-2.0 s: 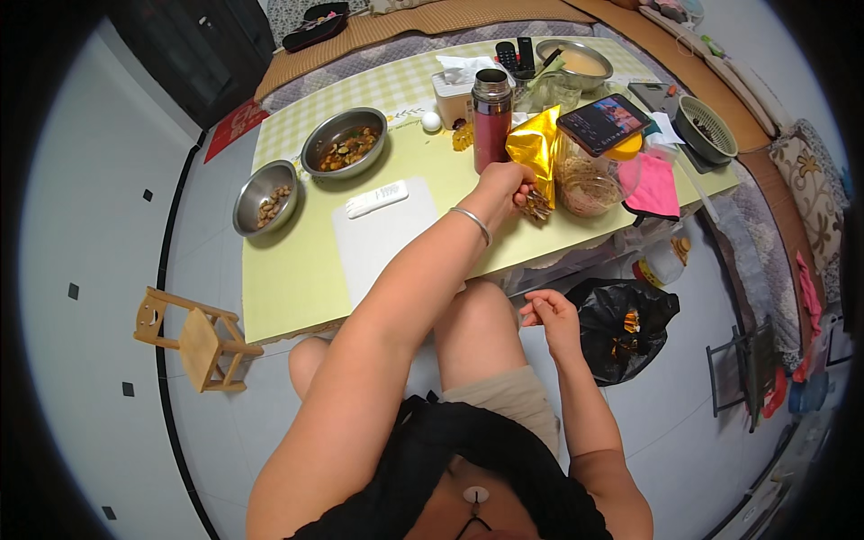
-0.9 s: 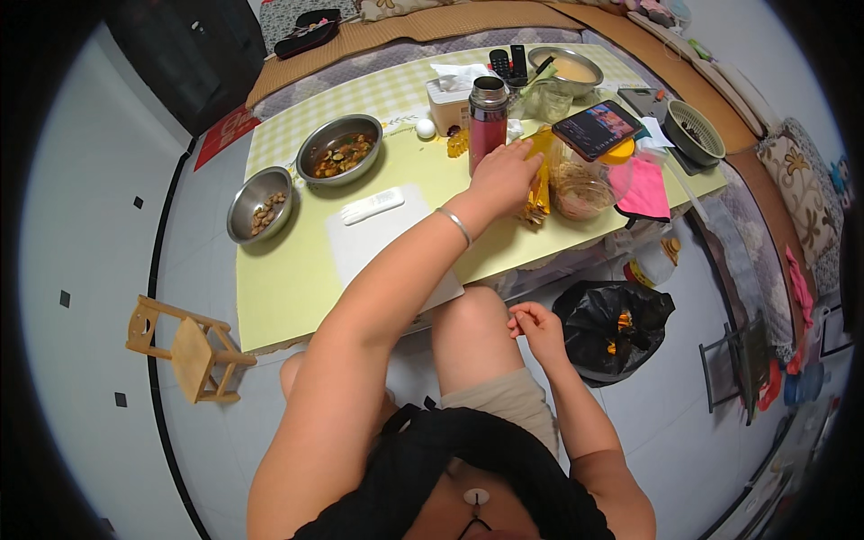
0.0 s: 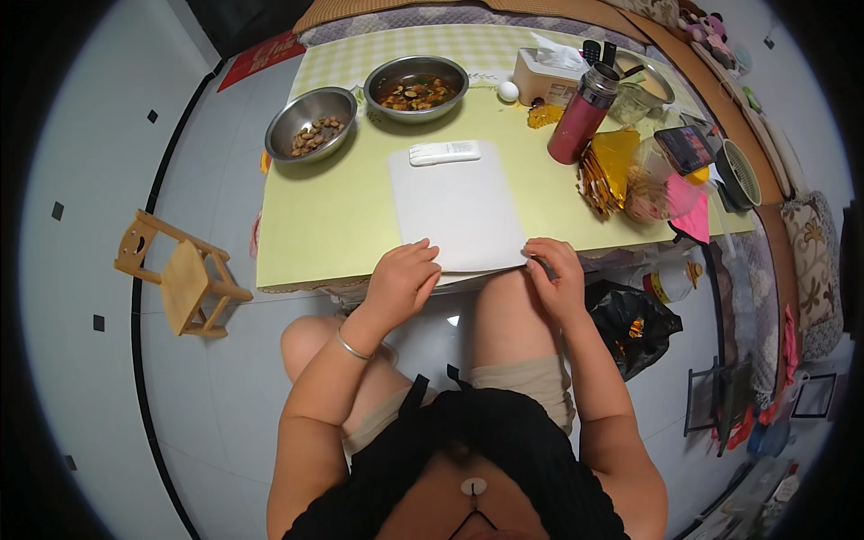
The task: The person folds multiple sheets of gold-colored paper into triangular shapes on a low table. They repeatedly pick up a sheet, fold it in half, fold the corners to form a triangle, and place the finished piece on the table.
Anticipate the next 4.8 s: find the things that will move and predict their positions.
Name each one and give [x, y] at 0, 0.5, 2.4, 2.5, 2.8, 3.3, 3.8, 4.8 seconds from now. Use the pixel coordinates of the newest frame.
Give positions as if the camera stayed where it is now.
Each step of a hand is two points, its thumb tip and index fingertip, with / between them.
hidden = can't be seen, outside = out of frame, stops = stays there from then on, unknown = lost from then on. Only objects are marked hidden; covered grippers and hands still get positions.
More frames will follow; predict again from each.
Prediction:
left hand: [436, 274]/[436, 267] [435, 243]/[428, 228] [423, 269]/[418, 225] [418, 262]/[412, 222] [404, 207]/[394, 187] [402, 207]/[401, 205] [407, 218]/[398, 227] [411, 229]/[399, 233]
right hand: [533, 263]/[532, 248] [516, 222]/[518, 224] [488, 246]/[497, 203] [492, 244]/[500, 202] [493, 195]/[493, 179] [496, 187]/[493, 185] [503, 200]/[507, 211] [502, 206]/[512, 207]

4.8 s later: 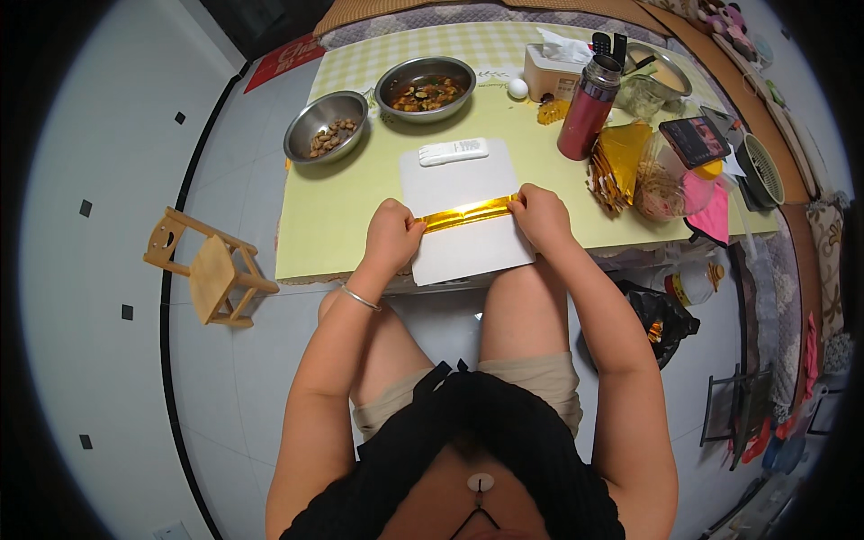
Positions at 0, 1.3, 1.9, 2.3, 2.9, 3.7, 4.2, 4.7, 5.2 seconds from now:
gold foil sheet with white back: [466, 213] [467, 215] [477, 176] [490, 186] [473, 219] [460, 230] [457, 229] [455, 223] [458, 218]
left hand: [421, 227]/[408, 231] [455, 269]/[435, 218] [452, 176]/[450, 177] [430, 164]/[445, 158] [481, 296]/[474, 233] [427, 263]/[427, 256] [426, 246]/[425, 244] [418, 231]/[407, 224] [477, 275]/[455, 222]
right hand: [511, 203]/[521, 205] [507, 224]/[508, 209] [505, 178]/[507, 152] [501, 189]/[532, 137] [503, 266]/[500, 242] [498, 252]/[497, 247] [492, 216]/[502, 213] [491, 208]/[504, 208] [494, 207]/[505, 207]

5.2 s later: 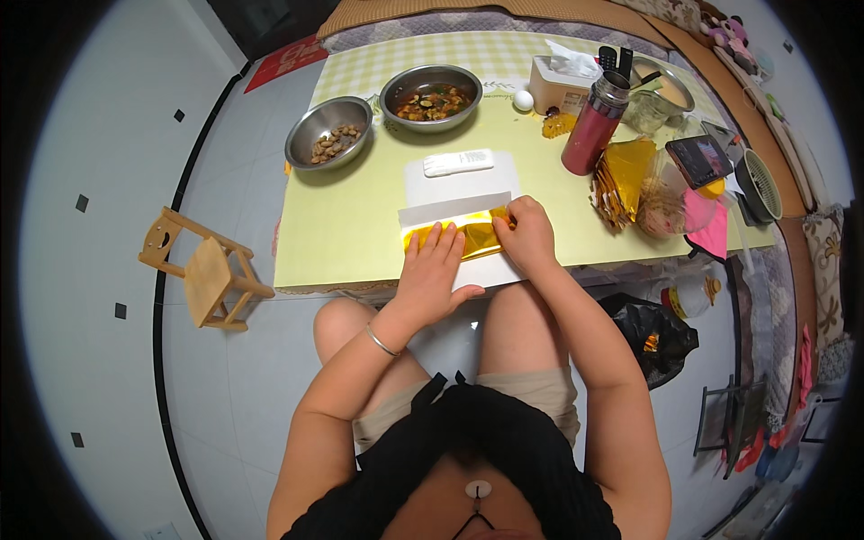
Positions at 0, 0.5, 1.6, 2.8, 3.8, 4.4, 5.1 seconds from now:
left hand: [479, 289]/[459, 235] [476, 290]/[463, 235] [473, 260]/[469, 249] [471, 238]/[461, 247] [430, 259]/[434, 247] [425, 245]/[422, 221] [442, 264]/[439, 255]
right hand: [498, 221]/[509, 221] [500, 221]/[510, 217] [497, 256]/[499, 245] [472, 279]/[473, 227] [458, 272]/[466, 266] [459, 261]/[463, 253] [462, 260]/[453, 234]

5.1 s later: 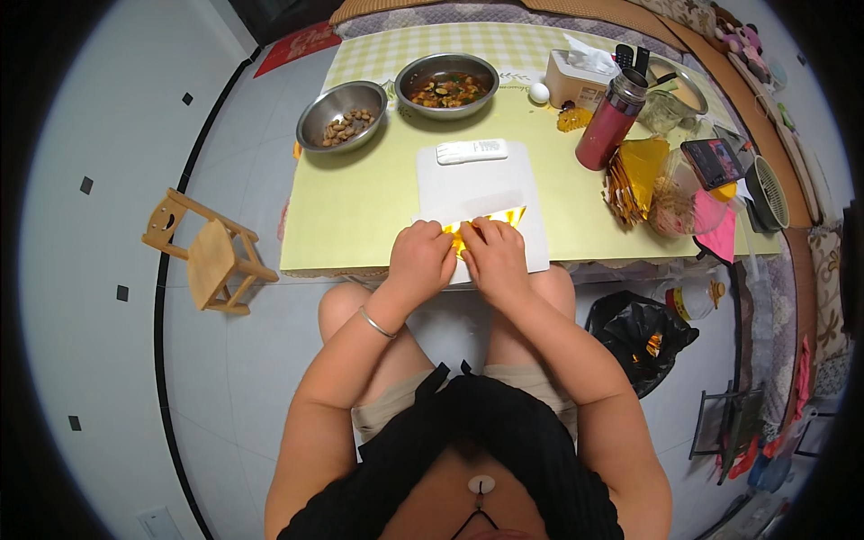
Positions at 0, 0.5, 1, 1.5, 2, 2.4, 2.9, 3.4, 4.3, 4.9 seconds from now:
gold foil sheet with white back: [466, 228] [475, 235] [468, 242] [467, 241] [475, 241] [469, 249] [456, 205] [459, 217] [566, 196] [639, 168]
left hand: [451, 252]/[449, 242] [452, 236]/[449, 212] [428, 252]/[420, 221] [422, 251]/[427, 234] [475, 307]/[474, 246] [434, 261]/[434, 236] [403, 221]/[402, 218] [402, 235]/[400, 220] [512, 222]/[508, 219] [619, 177]/[617, 181]
right hand: [472, 249]/[463, 222] [499, 217]/[476, 188] [499, 237]/[489, 206] [499, 236]/[488, 205] [490, 262]/[490, 204] [501, 264]/[497, 220] [514, 214]/[513, 206] [520, 223]/[516, 220] [619, 237]/[630, 208] [647, 287]/[641, 278]

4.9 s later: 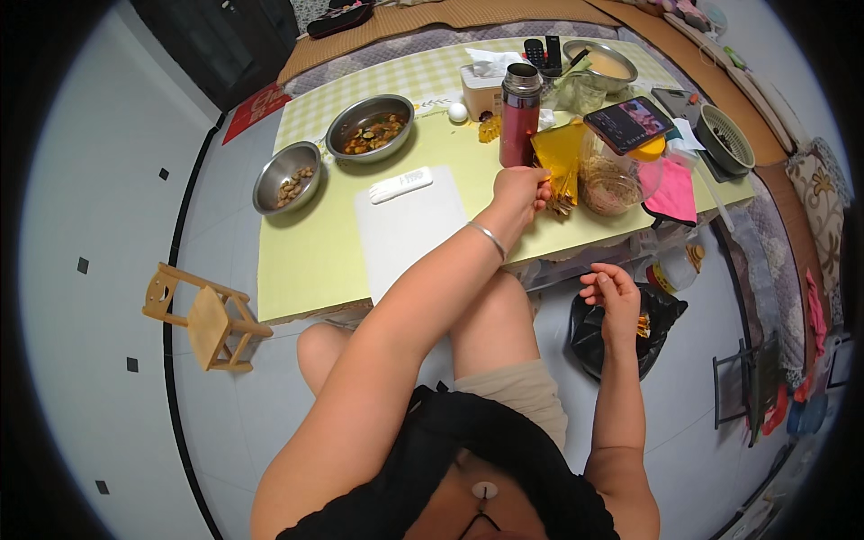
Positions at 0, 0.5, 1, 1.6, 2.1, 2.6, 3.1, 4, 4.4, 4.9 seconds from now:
gold foil sheet with white back: [560, 157] [565, 153] [572, 143] [562, 146] stops
gold foil sheet with white back: [410, 232] [410, 232] [410, 232] [389, 246] [402, 235] [399, 227] [400, 229] [401, 232] stops
left hand: [546, 171]/[544, 176] [517, 177]/[508, 188] [380, 247]/[375, 244] [399, 292]/[398, 282] [388, 255]/[378, 246] [377, 248]/[360, 226] [376, 249]/[363, 229] [407, 305]/[399, 256] [374, 248]/[363, 228] [370, 247]/[369, 247]
right hand: [600, 272]/[592, 265] [550, 247]/[544, 237] [535, 169]/[549, 149] [473, 272]/[462, 250] [463, 223]/[468, 227] [451, 213]/[467, 218] [449, 216]/[465, 216] [437, 270]/[440, 224] [453, 221]/[454, 202] [454, 206]/[452, 206]

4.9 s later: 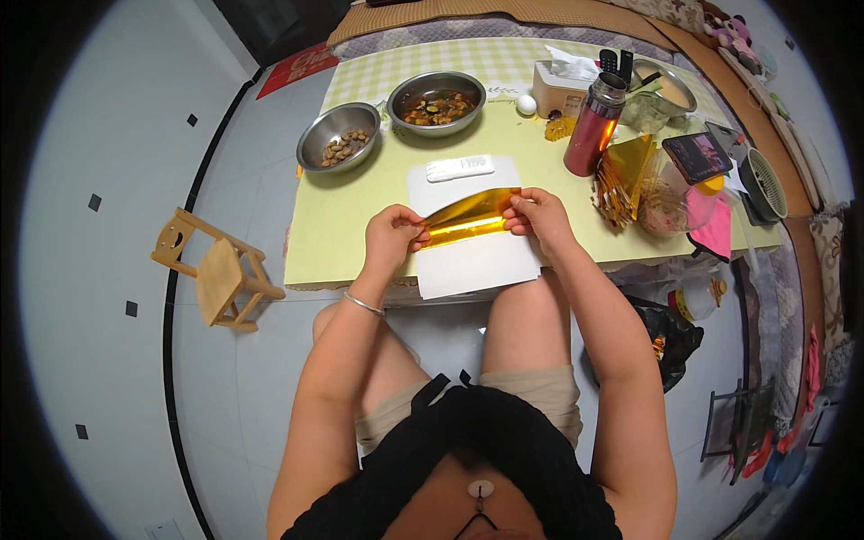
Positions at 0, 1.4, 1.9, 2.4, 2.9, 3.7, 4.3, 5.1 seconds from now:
gold foil sheet with white back: [467, 217] [467, 227] [461, 232] [486, 214] [467, 174] [468, 238] [471, 229] [469, 228]
left hand: [420, 224]/[419, 223] [441, 251]/[461, 231] [446, 262]/[431, 239] [465, 218]/[464, 219] [436, 180]/[446, 170] [453, 281]/[449, 272] [437, 224]/[429, 223] [480, 284]/[466, 231]
right hand: [512, 198]/[509, 197] [479, 257]/[478, 224] [509, 237]/[508, 231] [499, 214]/[498, 190] [511, 210]/[547, 154] [489, 277]/[491, 269] [503, 221]/[516, 222] [503, 214]/[514, 217]

